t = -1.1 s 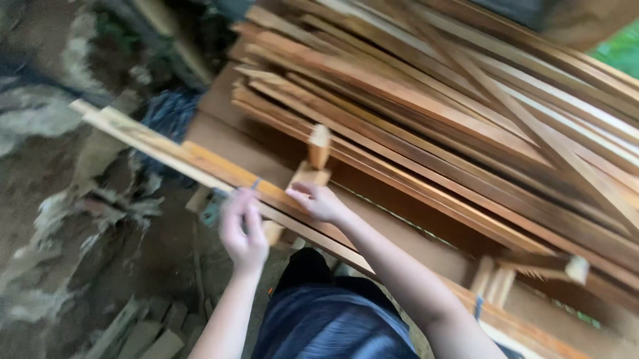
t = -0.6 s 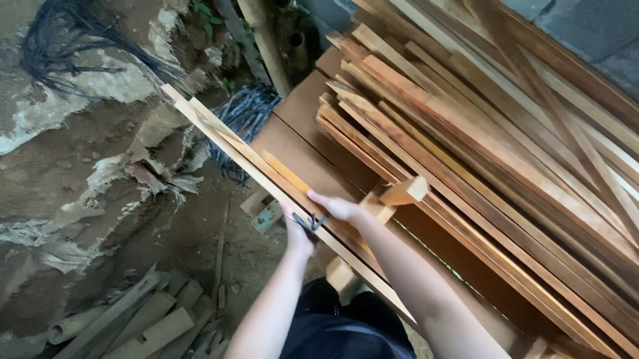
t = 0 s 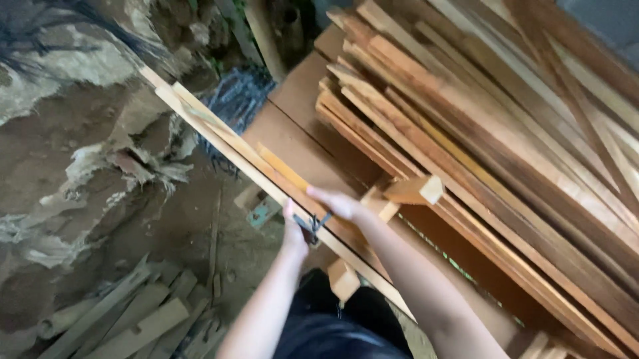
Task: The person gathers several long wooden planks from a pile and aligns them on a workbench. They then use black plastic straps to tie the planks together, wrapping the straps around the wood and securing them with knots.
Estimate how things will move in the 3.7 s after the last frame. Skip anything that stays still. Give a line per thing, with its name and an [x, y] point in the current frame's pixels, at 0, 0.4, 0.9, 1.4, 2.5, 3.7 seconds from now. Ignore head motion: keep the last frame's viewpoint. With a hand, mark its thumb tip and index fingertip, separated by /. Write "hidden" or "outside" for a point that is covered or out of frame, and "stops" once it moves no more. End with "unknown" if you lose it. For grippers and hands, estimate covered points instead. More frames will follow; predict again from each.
strapped bundle of wooden planks: [393, 286] [412, 297] [418, 312] [417, 311] [448, 326] [459, 345]
left hand: [285, 197]/[301, 195] [325, 281]/[333, 276] [429, 314]/[418, 309] [426, 320]/[425, 317] outside outside
right hand: [303, 190]/[311, 196] [437, 265]/[430, 257] [437, 296]/[434, 309] [434, 295]/[423, 293] [502, 324]/[494, 319] outside

